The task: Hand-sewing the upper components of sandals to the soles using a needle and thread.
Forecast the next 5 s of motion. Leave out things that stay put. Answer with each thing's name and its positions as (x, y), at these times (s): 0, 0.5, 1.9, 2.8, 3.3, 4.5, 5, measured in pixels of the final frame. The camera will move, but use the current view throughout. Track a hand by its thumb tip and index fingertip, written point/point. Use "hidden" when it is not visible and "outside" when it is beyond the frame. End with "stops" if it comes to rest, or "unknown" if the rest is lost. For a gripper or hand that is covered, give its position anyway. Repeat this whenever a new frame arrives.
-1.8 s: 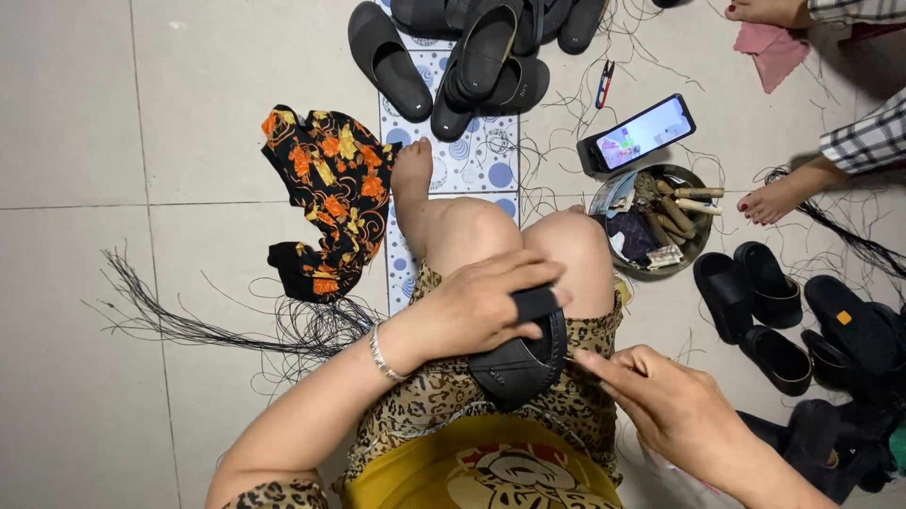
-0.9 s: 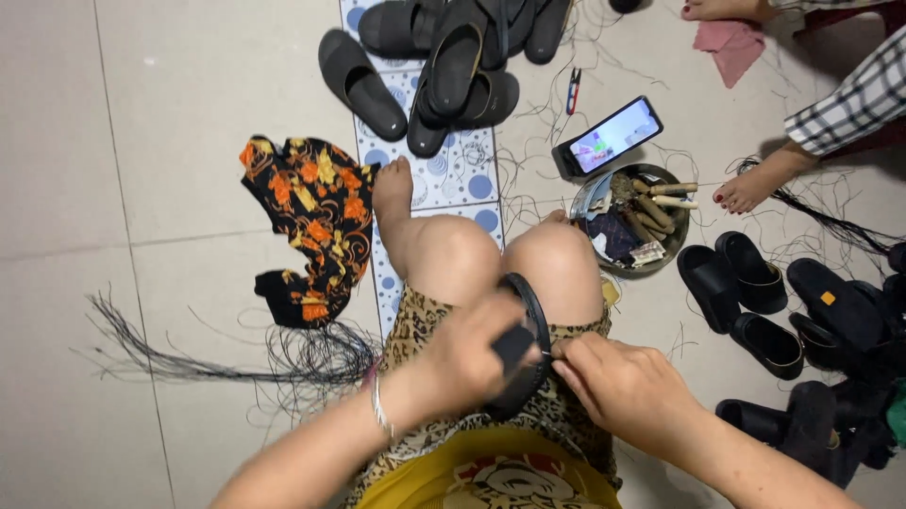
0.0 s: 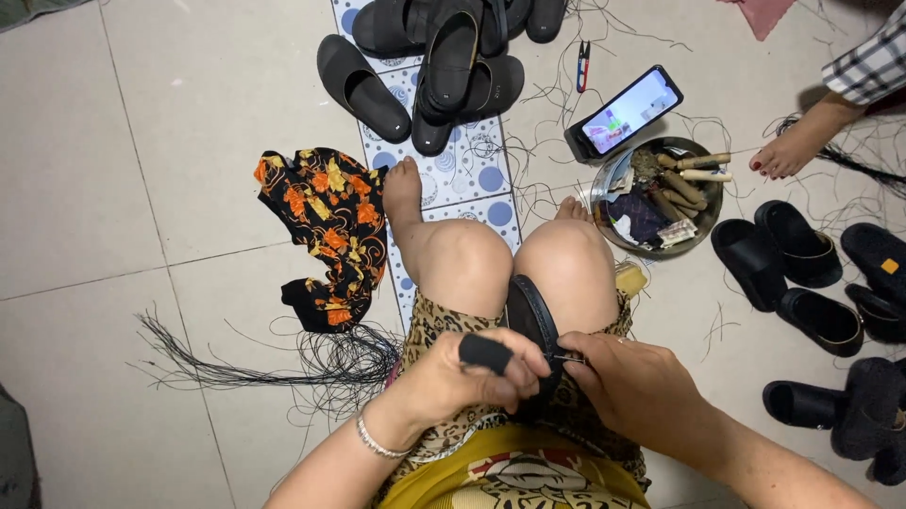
black slide sandal: (532, 339) (532, 355) (509, 356) (509, 356) (502, 361) (530, 357) (526, 347)
wooden-handled sewing awl: (572, 358) (647, 362) (586, 377) (603, 334) (571, 341) (562, 346) (578, 351)
black sewing thread strand: hidden hidden (449, 332) (538, 342) hidden hidden hidden
left hand: (515, 395)/(524, 385) (519, 361)/(531, 308) (400, 304)/(427, 298) (301, 304)/(301, 317) (514, 316)/(523, 303) (515, 362)/(510, 366) (524, 361)/(512, 348)
right hand: (574, 368)/(571, 344) (674, 392)/(628, 351) (581, 393)/(563, 376) (624, 365)/(587, 320) (608, 372)/(555, 342) (578, 374)/(556, 340) (598, 371)/(563, 344)

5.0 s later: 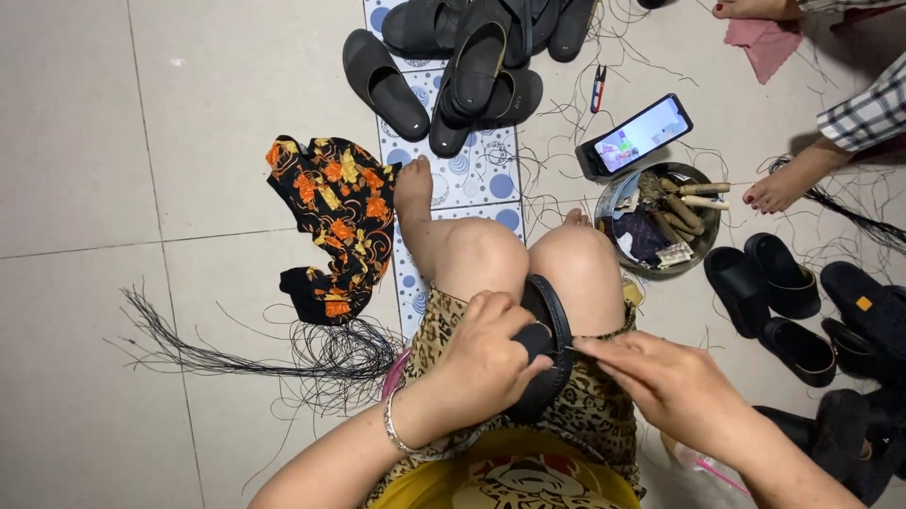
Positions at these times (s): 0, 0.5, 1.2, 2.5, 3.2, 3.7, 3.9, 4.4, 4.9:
black slide sandal: (544, 348) (532, 340) (536, 329) (531, 351) stops
wooden-handled sewing awl: (592, 355) (590, 352) (569, 345) (654, 346) (573, 380) (819, 291) (600, 373) (632, 345) (599, 348)
black sewing thread strand: hidden hidden hidden (583, 339) (531, 359) (613, 313) (461, 315) (524, 324) (537, 353)
left hand: (542, 361)/(531, 347) (516, 385)/(503, 401) (533, 382)/(549, 365) (528, 330)/(500, 351) (521, 331)/(516, 344) (475, 375)/(464, 396) (429, 287)/(468, 279) (485, 304)/(486, 290) (331, 294)/(316, 298)
right hand: (610, 376)/(578, 347) (611, 379)/(570, 343) (576, 354)/(573, 328) (638, 335)/(625, 346) (571, 385)/(551, 371) (780, 284)/(796, 257) (584, 383)/(570, 343) (619, 334)/(612, 358) (616, 375)/(585, 340)

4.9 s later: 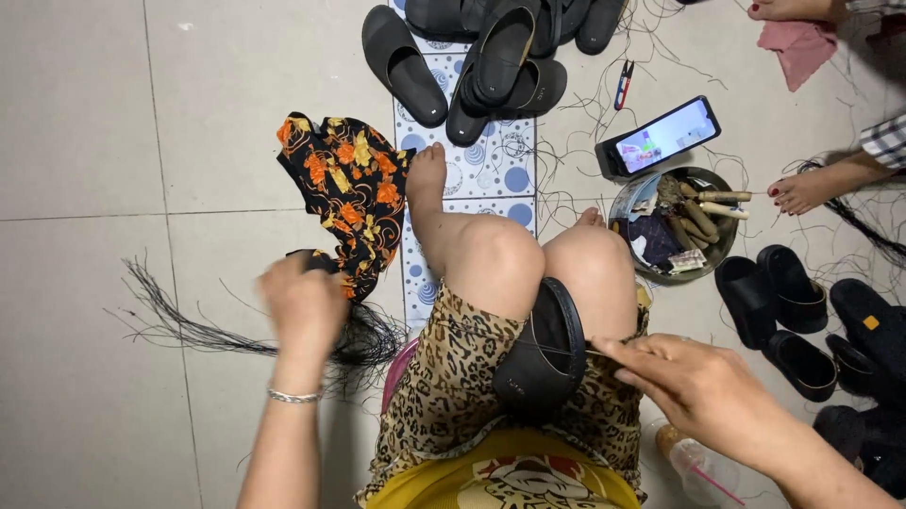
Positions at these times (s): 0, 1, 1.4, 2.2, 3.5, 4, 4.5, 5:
black slide sandal: (542, 349) (558, 360) (563, 334) (557, 353) (559, 358) (555, 361) (559, 360) (541, 356)
wooden-handled sewing awl: (614, 353) (593, 352) (594, 352) (647, 365) (626, 357) (625, 385) (625, 377) (625, 370)
black sewing thread strand: (545, 352) hidden hidden (599, 338) (583, 340) (580, 354) (558, 339) (530, 319)
left hand: (339, 277)/(324, 280) (574, 344)/(559, 322) (570, 399)/(583, 382) (552, 319)/(561, 307) (548, 337)/(541, 317) (541, 326)/(531, 336) (537, 350)/(554, 320) (496, 313)/(531, 305)
right hand: (630, 382)/(601, 345) (593, 362)/(592, 334) (596, 363)/(591, 333) (660, 349)/(656, 382) (601, 352)/(592, 356) (600, 383)/(602, 399) (604, 349)/(594, 348) (608, 366)/(601, 332)

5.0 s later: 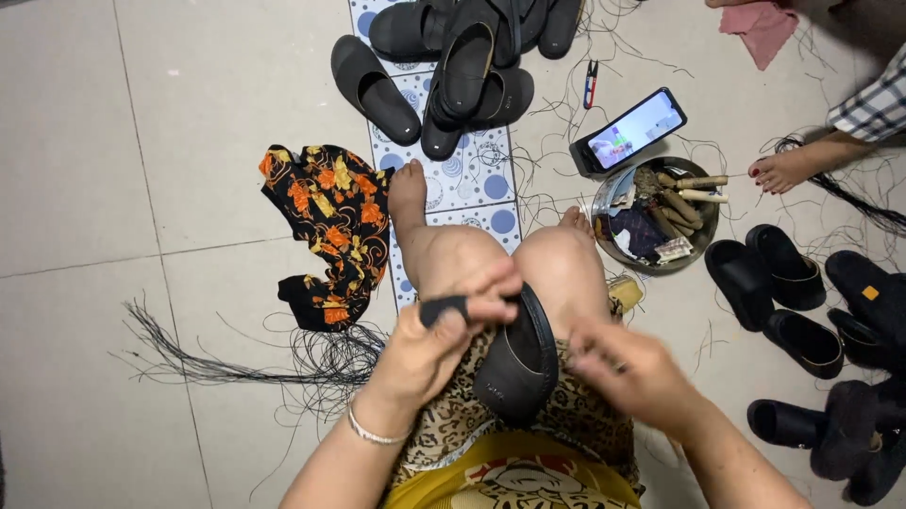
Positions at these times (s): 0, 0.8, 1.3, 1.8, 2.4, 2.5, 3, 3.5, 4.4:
black slide sandal: (520, 356) (520, 356) (520, 356) (526, 369) (530, 362) (538, 362) (539, 360) (526, 358) (525, 354)
wooden-handled sewing awl: (609, 362) (629, 319) (584, 340) (566, 340) (560, 344) (570, 347) (629, 361) (621, 351) (633, 360)
black sewing thread strand: (488, 322) (504, 304) hidden hidden hidden hidden (578, 341) (573, 331) (571, 333)
left hand: (454, 320)/(490, 308) (373, 254)/(364, 237) (505, 339)/(468, 294) (551, 366)/(528, 300) (518, 353)/(524, 342) (529, 366)/(526, 369) (532, 335)/(538, 318) (514, 319)/(520, 292) (522, 317)/(523, 291)
right hand: (592, 359)/(583, 326) (612, 357)/(592, 294) (612, 365)/(567, 343) (588, 357)/(583, 335) (574, 354)/(564, 329) (606, 383)/(569, 336) (633, 326)/(630, 360) (615, 329)/(603, 342) (624, 317)/(608, 332)

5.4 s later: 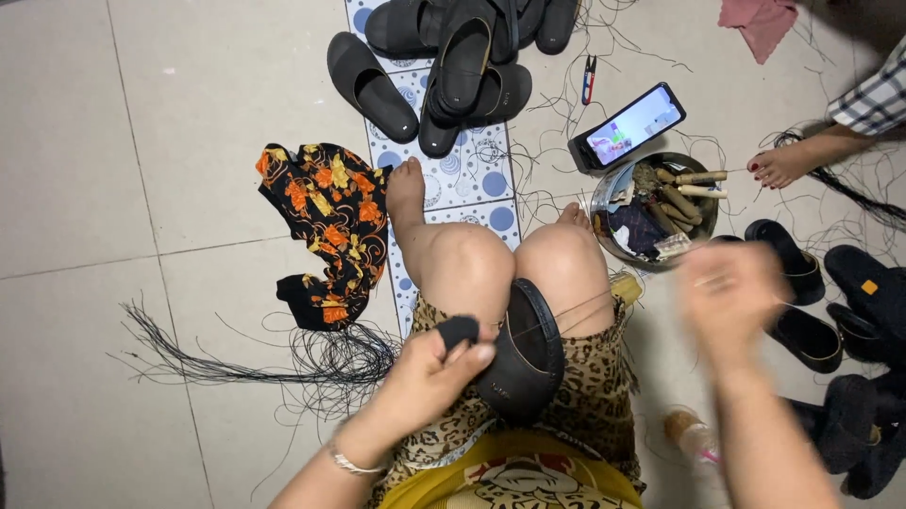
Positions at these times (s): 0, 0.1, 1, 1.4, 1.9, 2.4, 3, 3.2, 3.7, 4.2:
black slide sandal: (521, 353) (521, 353) (521, 353) (528, 334) (575, 334) (568, 292) (527, 329) (528, 342) (532, 348) (539, 332)
wooden-handled sewing awl: (719, 283) (845, 249) (613, 331) (611, 341) (671, 340) (642, 348) (607, 357) (599, 357) (592, 353) (582, 357)
black sewing thread strand: (583, 305) (594, 318) (526, 324) (416, 314) (372, 352) (415, 320) hidden hidden hidden hidden
left hand: (487, 360)/(484, 358) (470, 386)/(432, 411) (474, 276)/(461, 272) (287, 293)/(314, 308) (323, 368)/(349, 372) (294, 338)/(312, 344) (492, 320)/(491, 287) (538, 334)/(568, 294) (548, 320)/(548, 309) (549, 381)/(531, 384)
right hand: (687, 264)/(692, 260) (810, 229)/(810, 227) (606, 290)/(593, 327) (577, 336)/(585, 284) (674, 317)/(663, 282) (617, 333)/(641, 294) (619, 382)/(590, 343) (614, 381)/(578, 346) (620, 380)/(589, 338) (586, 370)/(585, 348)

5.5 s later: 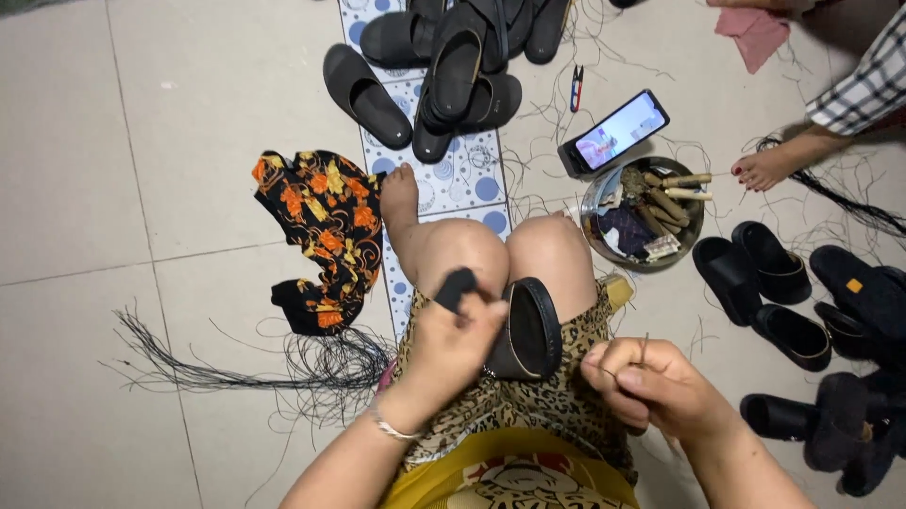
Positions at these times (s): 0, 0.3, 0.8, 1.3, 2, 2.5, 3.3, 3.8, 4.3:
wooden-handled sewing awl: (637, 373) (616, 373) (588, 372) (615, 350) (588, 348) (574, 342) (562, 343) (567, 346) (593, 353)
black sewing thread strand: (572, 362) (536, 342) (458, 299) (509, 332) (521, 349) hidden hidden hidden hidden
left hand: (503, 316)/(501, 295) (519, 376)/(529, 342) (398, 312)/(432, 301) (473, 316)/(478, 285) (391, 299)/(377, 275) (555, 363)/(541, 284) (535, 357)/(544, 341) (533, 414)/(545, 382) (529, 348)/(540, 333)
right hand: (616, 373)/(602, 379) (593, 350)/(595, 349) (571, 378)/(562, 349) (634, 303)/(642, 347) (612, 376)/(568, 345) (598, 367)/(578, 331) (579, 361)/(561, 319) (585, 359)/(564, 321) (648, 375)/(591, 331)

